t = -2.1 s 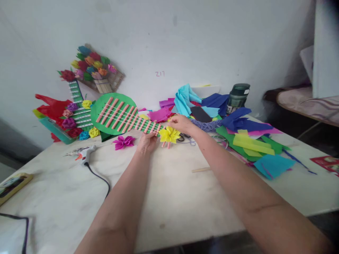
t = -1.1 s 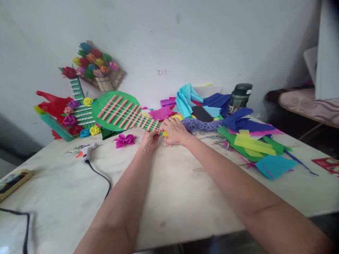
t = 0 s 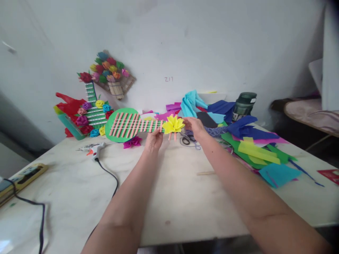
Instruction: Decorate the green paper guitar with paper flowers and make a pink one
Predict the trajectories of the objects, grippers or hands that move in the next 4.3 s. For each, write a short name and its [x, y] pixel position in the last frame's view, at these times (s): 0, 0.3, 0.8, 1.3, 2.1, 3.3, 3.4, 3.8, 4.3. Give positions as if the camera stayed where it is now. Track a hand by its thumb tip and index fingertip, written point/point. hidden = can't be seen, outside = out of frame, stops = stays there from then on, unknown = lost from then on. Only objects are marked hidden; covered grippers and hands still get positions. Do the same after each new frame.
green paper guitar with yellow flower: [135, 125] [130, 126] [126, 131] [127, 141] [131, 136] [139, 141] [138, 141] [145, 141] [154, 144]
left hand: [161, 129]/[154, 119] [158, 127]/[151, 117] [158, 132]/[151, 121] [165, 136]/[154, 126] [164, 138]/[156, 127] [151, 133]/[156, 130] [152, 132]/[157, 128] [160, 133]/[165, 131] [182, 135]/[186, 138]
right hand: [187, 118]/[183, 119] [181, 127]/[178, 124] [177, 132]/[177, 129] [185, 134]/[183, 132] [184, 138]/[183, 136] [192, 132]/[189, 130] [182, 139]/[181, 133] [176, 135]/[176, 135] [184, 131]/[185, 130]

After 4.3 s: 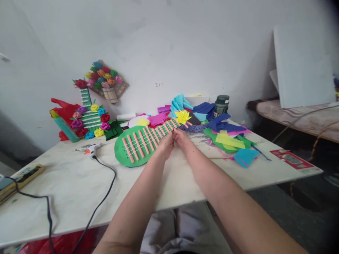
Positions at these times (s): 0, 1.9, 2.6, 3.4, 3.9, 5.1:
green paper guitar with yellow flower: [147, 140] [157, 137] [157, 137] [157, 130] [157, 139] [158, 131]
right hand: [172, 128]/[172, 127] [169, 132]/[169, 136] [173, 129]/[170, 134] [176, 128]/[174, 129] [176, 129]/[174, 131] [178, 126]/[179, 129]

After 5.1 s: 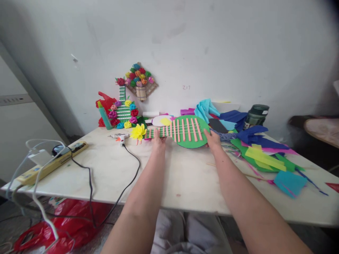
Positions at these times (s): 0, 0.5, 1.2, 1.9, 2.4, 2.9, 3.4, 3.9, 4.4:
green paper guitar with yellow flower: [181, 132] [183, 132] [183, 131] [182, 134] [183, 135] [183, 134] [201, 137] [209, 138] [213, 137]
left hand: [157, 129]/[157, 128] [150, 131]/[147, 130] [148, 132]/[148, 131] [150, 130]/[149, 130] [152, 131]/[149, 130] [152, 130]/[150, 128] [164, 128]/[164, 126] [172, 127]/[173, 128] [172, 129]/[173, 129]
right hand: [203, 130]/[203, 133] [206, 129]/[205, 133] [207, 129]/[205, 133] [207, 132]/[207, 134] [206, 132]/[208, 132] [167, 143]/[170, 148] [177, 133]/[177, 138] [187, 129]/[183, 133] [182, 132]/[184, 135]

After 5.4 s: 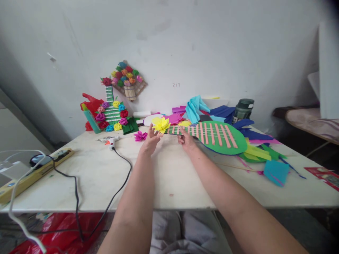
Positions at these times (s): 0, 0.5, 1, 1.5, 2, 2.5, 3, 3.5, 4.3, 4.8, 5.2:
green paper guitar with yellow flower: [208, 135] [208, 133] [207, 132] [206, 132] [205, 131] [205, 131] [205, 131] [203, 129] [202, 134] stops
left hand: [161, 135]/[155, 123] [162, 138]/[159, 126] [161, 134]/[156, 126] [163, 139]/[161, 129] [164, 140]/[162, 137] [164, 137]/[162, 132] [164, 137]/[162, 133] [167, 136]/[165, 136] [170, 139]/[168, 138] [172, 139]/[169, 138] [172, 140]/[170, 140]
right hand: [180, 126]/[181, 132] [178, 129]/[180, 133] [178, 128]/[180, 133] [178, 130]/[179, 133] [177, 131]/[180, 134] [177, 131]/[179, 134] [175, 132]/[177, 134] [178, 128]/[180, 133] [175, 134]/[175, 137] [171, 136]/[170, 137] [171, 135]/[169, 137]

